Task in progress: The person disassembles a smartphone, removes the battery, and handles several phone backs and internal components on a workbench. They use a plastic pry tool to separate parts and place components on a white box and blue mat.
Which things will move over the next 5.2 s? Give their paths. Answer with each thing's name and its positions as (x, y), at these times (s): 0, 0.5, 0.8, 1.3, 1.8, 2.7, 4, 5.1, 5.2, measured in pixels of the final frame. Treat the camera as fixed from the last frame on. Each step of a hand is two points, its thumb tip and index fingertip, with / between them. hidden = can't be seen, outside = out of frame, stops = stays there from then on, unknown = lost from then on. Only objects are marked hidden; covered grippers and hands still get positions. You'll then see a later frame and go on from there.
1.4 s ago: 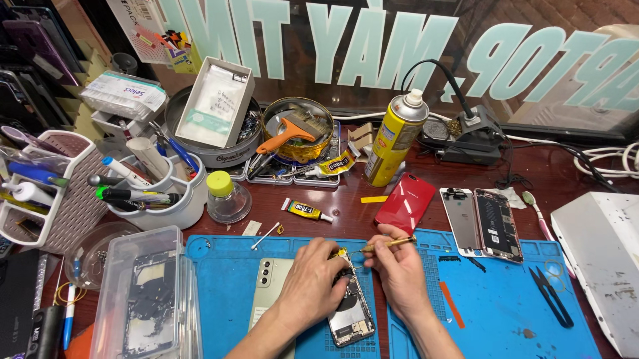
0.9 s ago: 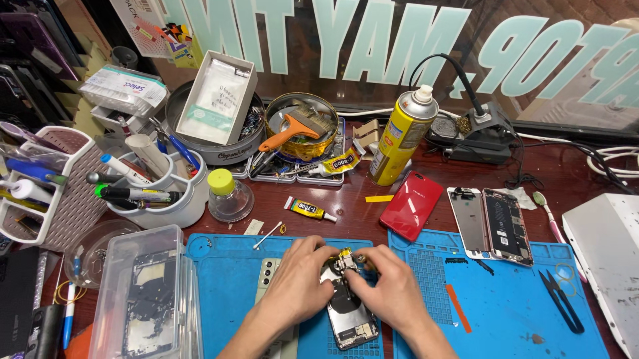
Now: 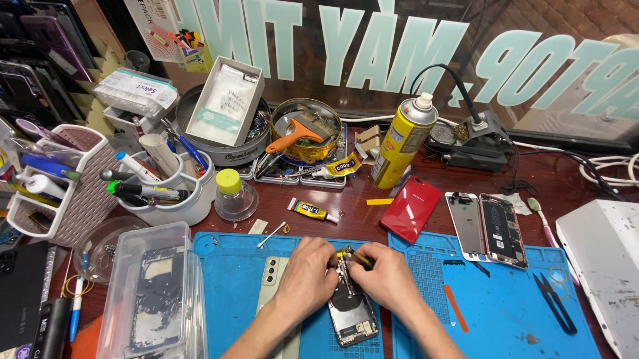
gold precision screwdriver: (362, 259) (363, 243) (358, 245) (351, 253) (350, 255) (377, 243) (372, 239) (388, 242) (385, 242)
small phone component with yellow tape: (343, 255) (336, 245) (324, 243) (320, 238) (300, 230) (344, 219) (334, 217) stops
small yellow T-7000 glue tube: (313, 210) (313, 210) (313, 210) (313, 210) (313, 210) (308, 196) stops
left hand: (329, 269)/(330, 263) (328, 253)/(331, 236) (320, 246)/(323, 226) (307, 245)/(311, 221) (296, 230)/(299, 212) (335, 234)/(341, 211) (340, 240)/(333, 233) (326, 248)/(332, 237) (326, 250)/(334, 238)
right hand: (354, 263)/(358, 261) (354, 252)/(357, 247) (347, 255)/(351, 251) (338, 266)/(344, 255) (341, 260)/(347, 251) (363, 240)/(358, 246) (373, 235)/(363, 230) (382, 241)/(381, 232) (379, 244)/(385, 228)

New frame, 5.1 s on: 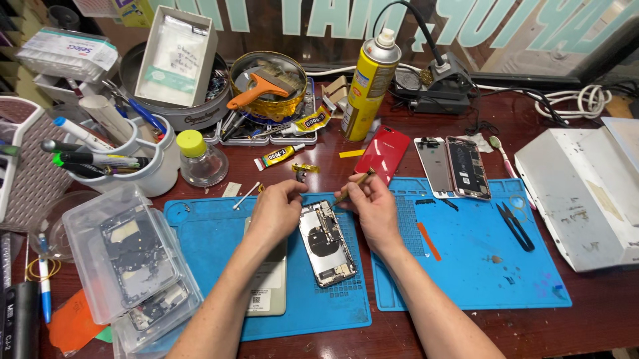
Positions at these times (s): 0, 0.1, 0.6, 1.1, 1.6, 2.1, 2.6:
gold precision screwdriver: (356, 185) (354, 186) (348, 186) (330, 190) (336, 186) (342, 183) (325, 190)
right hand: (351, 184)/(349, 178) (348, 187)/(353, 172) (342, 191)/(357, 161) (324, 209)/(328, 201) (323, 208)/(328, 199) (338, 200)/(341, 194) (324, 213)/(331, 199)

